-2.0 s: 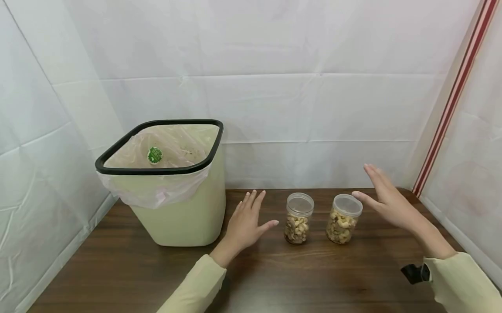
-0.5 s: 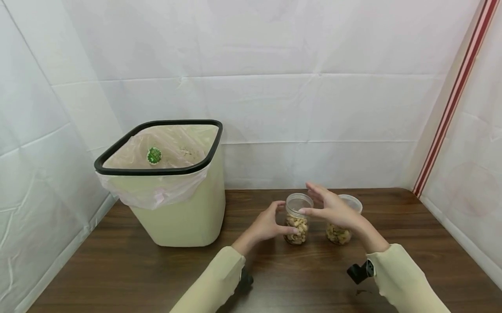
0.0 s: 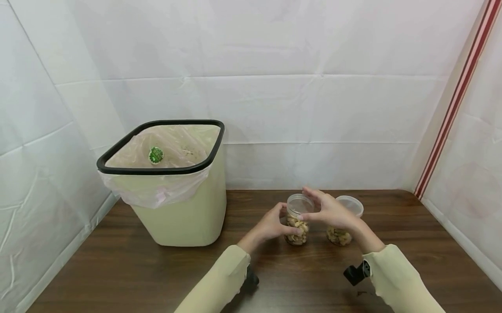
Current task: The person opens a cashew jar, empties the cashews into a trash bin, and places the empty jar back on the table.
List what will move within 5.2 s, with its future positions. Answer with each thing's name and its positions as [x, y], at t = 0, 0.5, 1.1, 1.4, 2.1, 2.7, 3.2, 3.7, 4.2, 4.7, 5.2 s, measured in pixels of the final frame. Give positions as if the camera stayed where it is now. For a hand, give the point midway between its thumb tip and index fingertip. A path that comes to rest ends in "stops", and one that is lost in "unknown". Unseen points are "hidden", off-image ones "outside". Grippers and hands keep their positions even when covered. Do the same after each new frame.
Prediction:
clear plastic cashew jar: [297, 223] [296, 223] [286, 218] [285, 218] [282, 217] [281, 214] [280, 214] [279, 216] [279, 221] [280, 228] [283, 230]
left hand: [289, 215] [291, 216] [284, 215] [282, 214] [280, 213] [277, 213] [276, 215] [276, 217] [275, 221] [277, 229] [280, 232]
right hand: [293, 198] [293, 198] [291, 200] [292, 199] [287, 199] [287, 195] [286, 197] [285, 200] [284, 204] [284, 209] [284, 212]

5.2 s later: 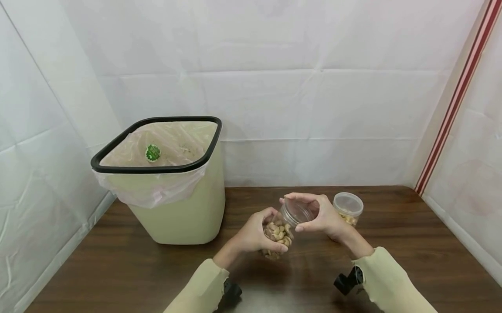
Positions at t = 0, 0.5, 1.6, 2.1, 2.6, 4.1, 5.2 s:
clear plastic cashew jar: [282, 229] [279, 215] [280, 217] [281, 222] [278, 225] [270, 214] [272, 215]
clear round jar lid: [296, 211] [293, 201] [293, 201] [295, 205] [292, 205] [284, 199] [284, 198]
left hand: [279, 230] [275, 216] [276, 217] [280, 224] [277, 227] [268, 214] [269, 216]
right hand: [283, 211] [282, 195] [281, 197] [282, 202] [276, 204] [274, 195] [276, 195]

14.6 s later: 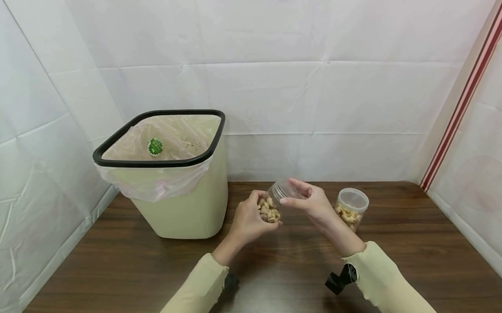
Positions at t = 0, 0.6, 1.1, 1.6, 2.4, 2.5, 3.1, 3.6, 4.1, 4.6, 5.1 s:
clear plastic cashew jar: [271, 206] [273, 212] [274, 214] [272, 215] [262, 217] [261, 216] [257, 217] [255, 218] [252, 219] [250, 220] [243, 221]
clear round jar lid: [285, 192] [287, 194] [290, 193] [294, 192] [299, 198] [298, 201] [297, 211] [298, 216] [298, 224] [296, 228] [295, 229]
left hand: [269, 207] [272, 214] [273, 216] [271, 216] [261, 218] [260, 218] [256, 218] [254, 219] [251, 220] [249, 220] [243, 222]
right hand: [279, 187] [280, 191] [281, 190] [285, 188] [290, 194] [290, 197] [288, 207] [288, 212] [288, 219] [286, 223] [284, 224]

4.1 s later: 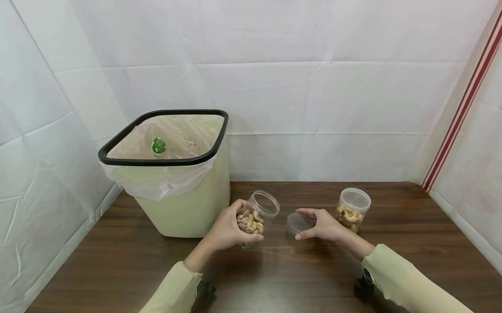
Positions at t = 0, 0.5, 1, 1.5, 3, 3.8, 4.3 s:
clear plastic cashew jar: [255, 218] [253, 219] [246, 220] [238, 222] [234, 219] [210, 216] [182, 205]
clear round jar lid: [300, 223] [298, 227] [297, 228] [297, 230] stops
left hand: [253, 219] [252, 219] [245, 221] [239, 222] [235, 221] [213, 218] [188, 206]

